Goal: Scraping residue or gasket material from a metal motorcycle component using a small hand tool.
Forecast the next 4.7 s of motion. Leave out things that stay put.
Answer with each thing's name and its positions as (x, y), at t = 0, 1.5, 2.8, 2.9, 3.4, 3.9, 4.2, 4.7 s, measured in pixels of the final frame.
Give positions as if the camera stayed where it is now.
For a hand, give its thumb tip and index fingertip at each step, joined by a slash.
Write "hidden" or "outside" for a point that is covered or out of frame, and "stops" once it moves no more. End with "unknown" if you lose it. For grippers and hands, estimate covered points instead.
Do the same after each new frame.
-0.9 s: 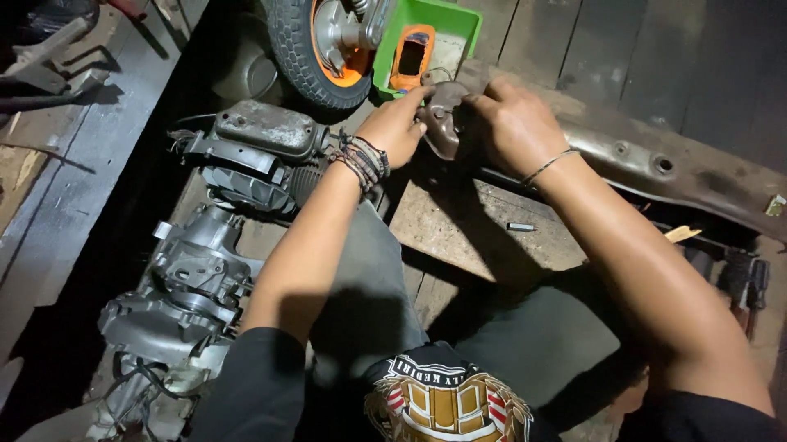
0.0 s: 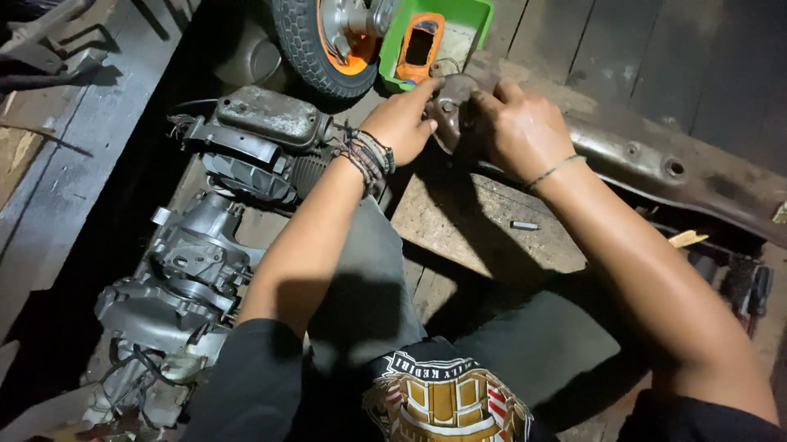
right hand: (517, 119)/(475, 90) (502, 119)/(478, 96) (491, 122)/(485, 117) stops

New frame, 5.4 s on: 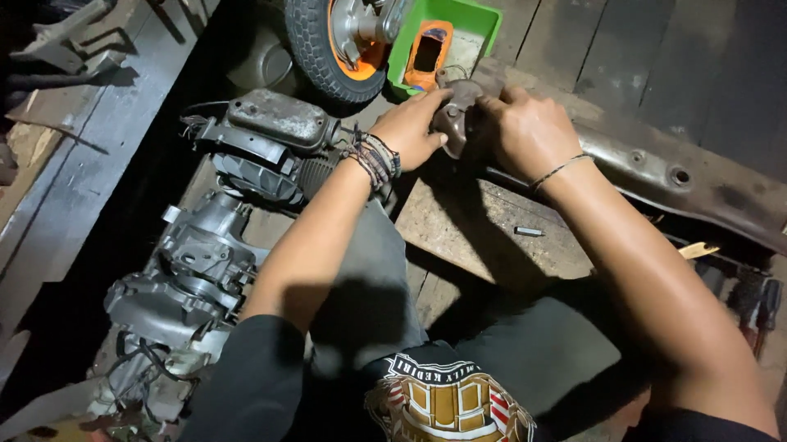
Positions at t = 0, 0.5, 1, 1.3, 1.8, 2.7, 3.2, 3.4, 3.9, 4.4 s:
left hand: (446, 134)/(450, 89) (445, 130)/(448, 85) (438, 127)/(440, 86) (436, 128)/(437, 80) (433, 126)/(440, 81) (442, 134)/(440, 87) (442, 134)/(440, 88) (445, 137)/(448, 89) stops
right hand: (492, 123)/(483, 111) (488, 126)/(488, 115) (508, 126)/(502, 111) (499, 130)/(493, 107) (499, 128)/(499, 118) (494, 129)/(494, 113) (494, 131)/(492, 122) (491, 132)/(492, 130) (492, 131)/(478, 114) (498, 134)/(483, 112)

